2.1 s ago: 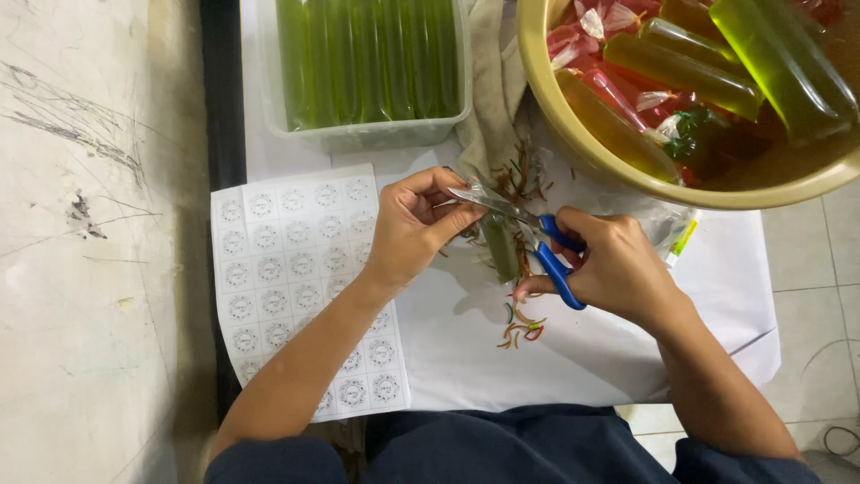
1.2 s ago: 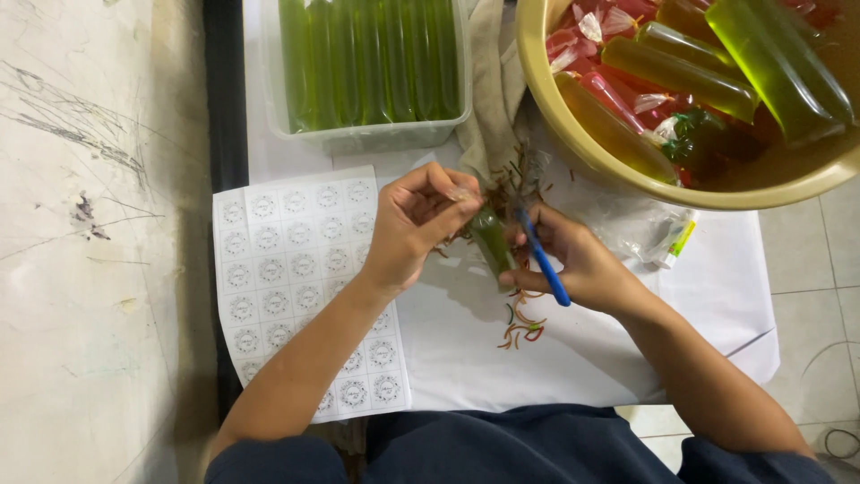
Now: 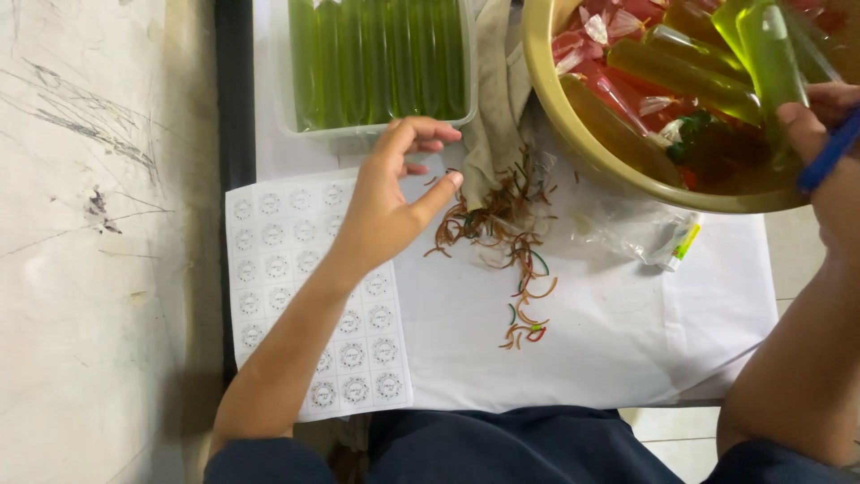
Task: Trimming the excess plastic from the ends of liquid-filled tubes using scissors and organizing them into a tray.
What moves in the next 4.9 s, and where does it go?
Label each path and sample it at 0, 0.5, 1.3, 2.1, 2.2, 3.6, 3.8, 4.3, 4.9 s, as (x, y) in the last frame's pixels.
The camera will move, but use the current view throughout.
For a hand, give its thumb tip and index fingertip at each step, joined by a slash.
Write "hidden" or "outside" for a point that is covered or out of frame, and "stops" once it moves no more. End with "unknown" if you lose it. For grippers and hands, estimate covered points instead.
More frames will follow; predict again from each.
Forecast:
blue-handled scissors: (833, 151) (839, 173) (649, 173) (546, 224) stops
green liquid-filled tube: (777, 74) (748, 61) stops
green liquid-filled tube with green tie: (305, 65) (334, 43) (381, 7) (494, 198) (491, 195) (500, 190) stops
left hand: (457, 177)/(455, 141) (336, 51)/(318, 30) (400, 13)/outside (488, 147)/(508, 141) (476, 145)/(506, 149) (529, 198)/(520, 192) (525, 196)/(519, 193) (523, 200)/(522, 192) (520, 196)/(525, 186)
right hand: (791, 105)/(805, 89) (837, 78)/(857, 33) (598, 271)/(567, 219) (526, 274)/(526, 263) (527, 280)/(529, 265) (526, 292)/(542, 268) (527, 290)/(543, 268) (528, 291)/(551, 268) (529, 291)/(554, 270)

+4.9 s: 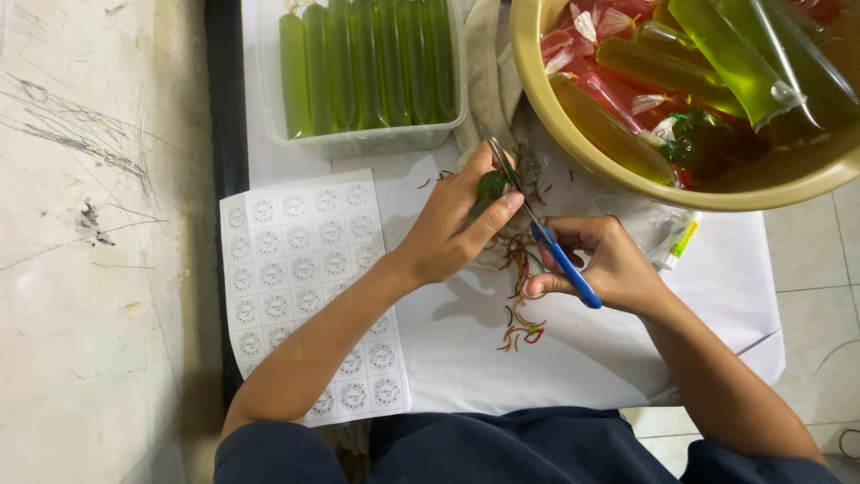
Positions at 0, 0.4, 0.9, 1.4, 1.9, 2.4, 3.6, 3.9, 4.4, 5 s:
blue-handled scissors: (539, 226) (554, 221) (558, 215) (552, 225) (555, 225) (556, 228) (583, 197) (570, 202) (776, 126) (791, 71)
green liquid-filled tube with green tie: (489, 192) (483, 217) (493, 199) (470, 200) (480, 211) (484, 209) (495, 218) (513, 221) (632, 88) (675, 58)
left hand: (510, 198)/(515, 187) (508, 183)/(497, 175) (467, 137)/(498, 135) (478, 147)/(505, 175) (498, 167)/(518, 191) (501, 169)/(527, 186) (502, 174)/(531, 182) (493, 176)/(527, 175) (487, 121)/(494, 92) (353, 46)/(319, 20)
right hand: (523, 293)/(548, 270) (533, 283)/(543, 260) (536, 268)/(545, 250) (542, 280)/(546, 272) (544, 282)/(550, 270) (544, 288)/(554, 269) (537, 268)/(542, 236) (515, 286)/(524, 235) (667, 163)/(702, 141) (708, 89)/(786, 74)

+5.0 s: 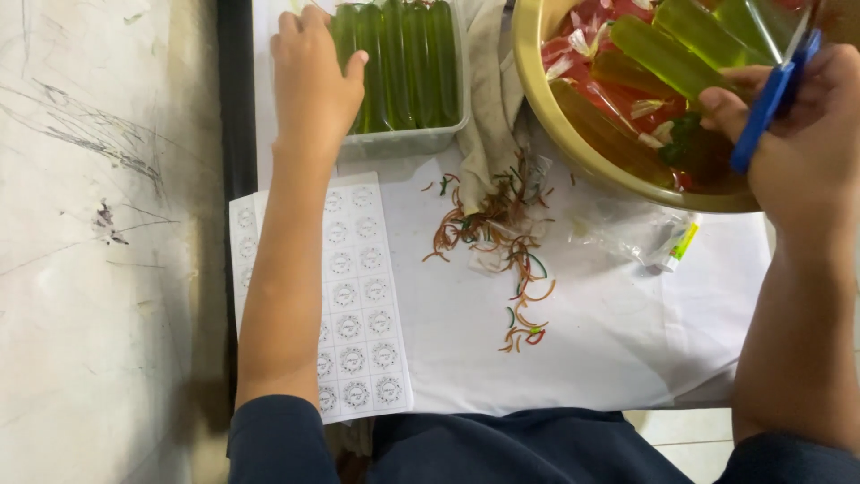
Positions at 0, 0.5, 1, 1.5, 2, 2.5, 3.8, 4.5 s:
blue-handled scissors: (786, 74) (819, 140) (776, 173) (561, 222) (541, 226) (543, 224) stops
green liquid-filled tube with green tie: (672, 62) (659, 47) (620, 36) stops
green liquid-filled tube: (328, 74) (330, 74) (377, 14) (500, 200) (486, 208) (488, 220) stops
left hand: (360, 52)/(327, 27) (359, 35)/(321, 28) outside (516, 140)/(517, 129) (493, 151)/(494, 143) (514, 164)/(512, 161) (509, 162)/(510, 158) (501, 163)/(518, 165)
right hand: (705, 92)/(781, 77) (759, 109)/(795, 73) (718, 266)/(659, 208) (545, 274)/(538, 259) (523, 265)/(535, 260) (525, 268)/(538, 257) stops

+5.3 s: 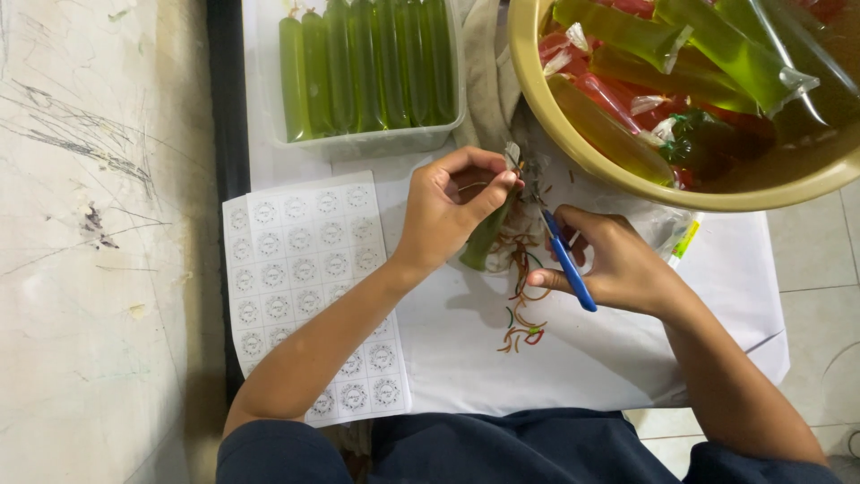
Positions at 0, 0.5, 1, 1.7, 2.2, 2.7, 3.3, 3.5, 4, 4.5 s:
blue-handled scissors: (551, 229) (551, 217) (554, 213) (553, 211) (555, 215) (565, 209) (541, 231) (539, 229) (541, 225) (545, 221)
green liquid-filled tube: (489, 225) (488, 225) (489, 225) (488, 225) (487, 220) (475, 182) (644, 43) (662, 49) (608, 64) (608, 64)
left hand: (515, 179)/(509, 174) (510, 186)/(500, 183) (508, 181)/(501, 181) (508, 181)/(501, 178) (505, 174)/(500, 173) (479, 129)/(478, 138) outside/(560, 13) outside unknown
right hand: (532, 280)/(554, 250) (534, 273)/(572, 245) (539, 269)/(578, 240) (538, 267)/(581, 239) (537, 276)/(578, 238) (618, 250)/(538, 281) (534, 284)/(514, 290) (529, 285)/(515, 284) (530, 284)/(515, 279) (532, 281)/(516, 273)

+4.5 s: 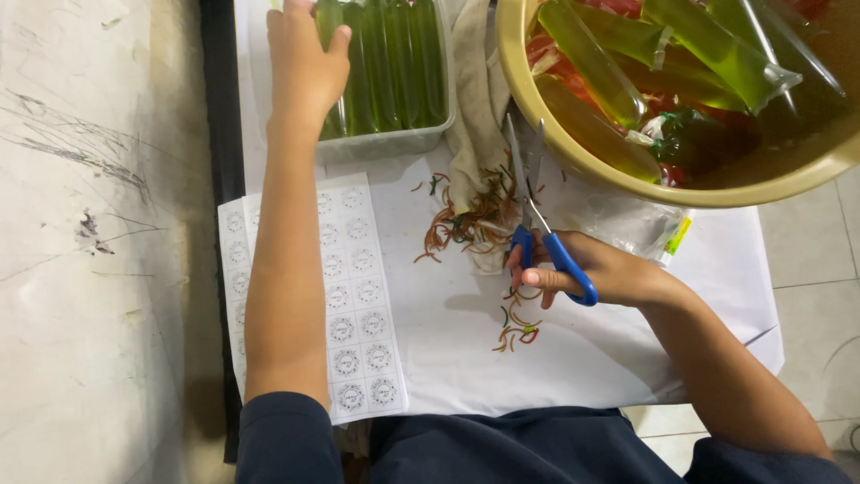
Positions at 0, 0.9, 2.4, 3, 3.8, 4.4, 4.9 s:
blue-handled scissors: (536, 219) (544, 215) (550, 222) (552, 212) (549, 207) (557, 208) (558, 201)
green liquid-filled tube: (331, 67) (475, 173) (491, 199) (491, 200) (490, 199) (495, 195) (491, 190)
left hand: (341, 26)/(321, 5) (468, 116)/(485, 110) (516, 160)/(509, 148) (514, 158)/(505, 148) (508, 155)/(498, 147) (517, 166)/(518, 140) (532, 193)/(515, 147)
right hand: (524, 279)/(509, 271) (530, 272)/(517, 268) (529, 273)/(539, 247) (531, 260)/(560, 237) (528, 256)/(571, 236) (527, 254)/(553, 234) (529, 252)/(550, 231)

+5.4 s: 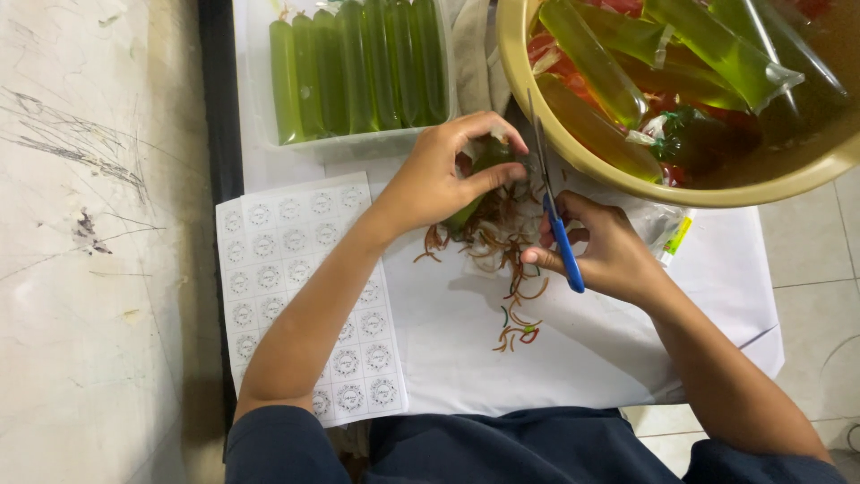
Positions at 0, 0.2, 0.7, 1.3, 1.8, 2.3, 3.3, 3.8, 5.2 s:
blue-handled scissors: (552, 208) (552, 208) (552, 215) (544, 215) (545, 215) (545, 210) (552, 222) (580, 187) (795, 170)
green liquid-filled tube: (477, 188) (474, 189) (474, 189) (480, 204) (479, 209) (478, 208) (471, 206) (506, 196) (673, 79)
left hand: (526, 175)/(524, 149) (508, 153)/(529, 140) (501, 144)/(505, 134) (513, 163)/(510, 147) (520, 173)/(513, 160) (517, 172)/(506, 162) (506, 171)/(497, 154) (520, 182)/(483, 127) (373, 94)/(327, 39)
right hand: (526, 258)/(547, 234) (525, 256)/(547, 233) (523, 260)/(546, 237) (518, 264)/(549, 231) (516, 261)/(553, 226) (516, 261)/(556, 231) (516, 257)/(542, 229) (518, 266)/(519, 220) (750, 128)/(796, 59)

